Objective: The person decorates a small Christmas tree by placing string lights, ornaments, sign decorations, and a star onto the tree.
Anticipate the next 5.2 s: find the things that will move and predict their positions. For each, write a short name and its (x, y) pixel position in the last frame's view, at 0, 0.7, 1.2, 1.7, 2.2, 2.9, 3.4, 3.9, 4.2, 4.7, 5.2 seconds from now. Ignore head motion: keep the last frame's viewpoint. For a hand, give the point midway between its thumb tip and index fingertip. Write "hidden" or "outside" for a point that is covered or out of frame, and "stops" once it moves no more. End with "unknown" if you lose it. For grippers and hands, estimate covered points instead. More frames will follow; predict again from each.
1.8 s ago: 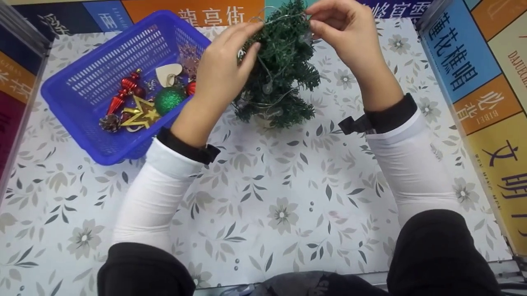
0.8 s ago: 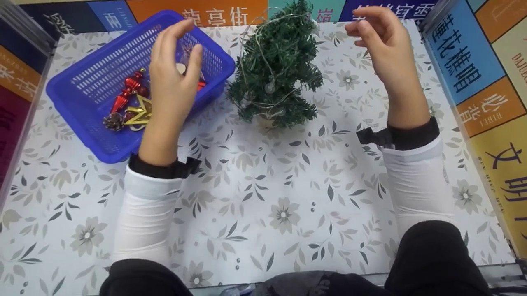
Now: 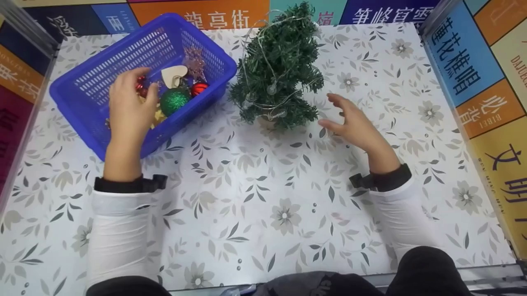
green glitter ball ornament: (175, 101) (175, 101) (180, 97) (182, 95) (172, 90) (148, 50) (176, 68) (223, 102) (244, 113) (261, 117) (261, 118)
left hand: (158, 72) (172, 75) (185, 88) (185, 91) (177, 76) (149, 40) (170, 62) (216, 97) (236, 110) (251, 114) (252, 114)
right hand: (329, 103) (316, 107) (327, 103) (326, 106) (328, 105) (337, 97) (341, 95) (319, 112) (297, 126) (297, 125) (303, 124)

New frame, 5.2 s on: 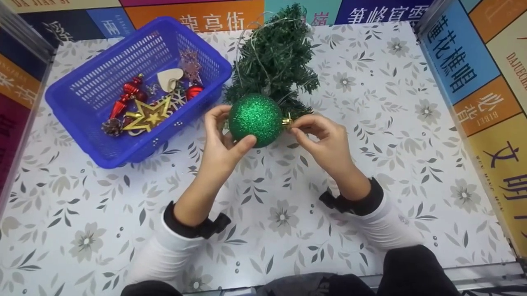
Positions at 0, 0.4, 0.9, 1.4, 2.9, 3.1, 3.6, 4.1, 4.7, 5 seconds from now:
green glitter ball ornament: (255, 120) (251, 121) (253, 127) (263, 138) (286, 156) (295, 157) (292, 162) (289, 161) (287, 163) (284, 164)
left hand: (246, 116) (246, 113) (253, 120) (264, 134) (298, 135) (300, 135) (300, 141) (297, 141) (293, 140) (290, 141)
right hand: (298, 125) (313, 117) (322, 106) (316, 111) (307, 128) (307, 129) (307, 130) (309, 131) (302, 141) (299, 146)

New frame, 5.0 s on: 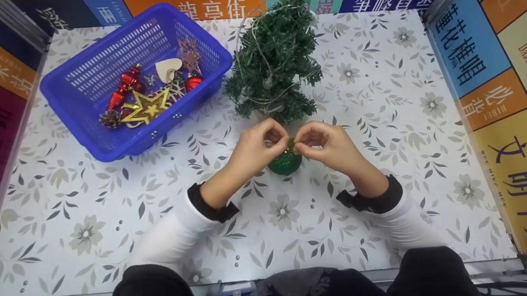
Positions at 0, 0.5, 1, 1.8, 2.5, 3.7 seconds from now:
green glitter ball ornament: (285, 159) (288, 161) (300, 139) (297, 134) (297, 136) (291, 135)
left hand: (291, 134) (296, 136) (297, 116) (293, 101) (294, 106) (196, 66)
right hand: (301, 140) (297, 141) (310, 121) (308, 106) (308, 112) (328, 99)

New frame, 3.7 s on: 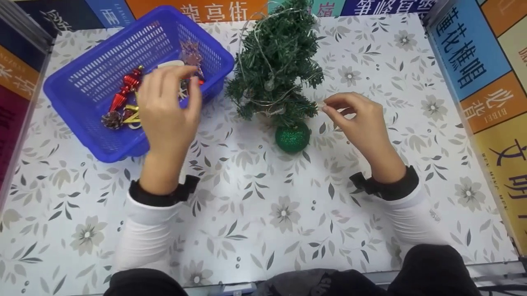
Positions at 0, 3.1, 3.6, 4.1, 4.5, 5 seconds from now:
pine cone ornament: (111, 120) hidden hidden hidden (148, 63) (218, 103)
right hand: (329, 101) (340, 111) (340, 105) (342, 103) (347, 97) (348, 91)

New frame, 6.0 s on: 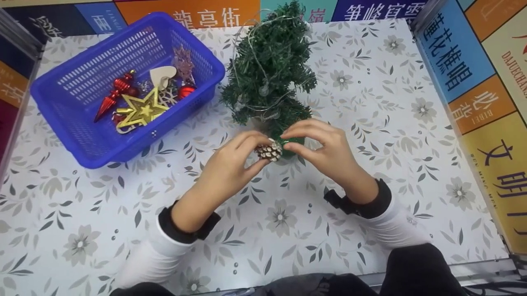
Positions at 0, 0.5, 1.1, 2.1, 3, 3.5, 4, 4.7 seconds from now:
pine cone ornament: (268, 150) (262, 154) (261, 151) (247, 143) (236, 128) stops
left hand: (275, 148) (268, 151) (263, 146) (246, 127) (233, 112) (235, 109) (236, 108) (234, 112)
right hand: (289, 139) (278, 140) (265, 134) (254, 123) (251, 111) (257, 112) (257, 112) (253, 115)

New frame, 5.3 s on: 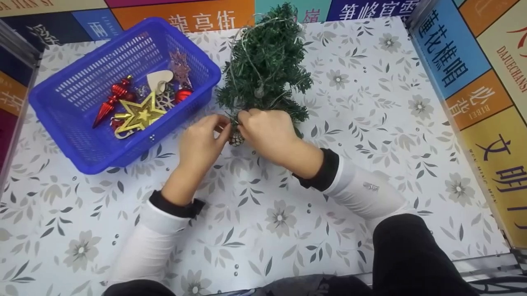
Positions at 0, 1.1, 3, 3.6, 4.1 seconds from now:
right hand: (249, 118) (281, 108) (333, 99) (316, 112) (313, 118)

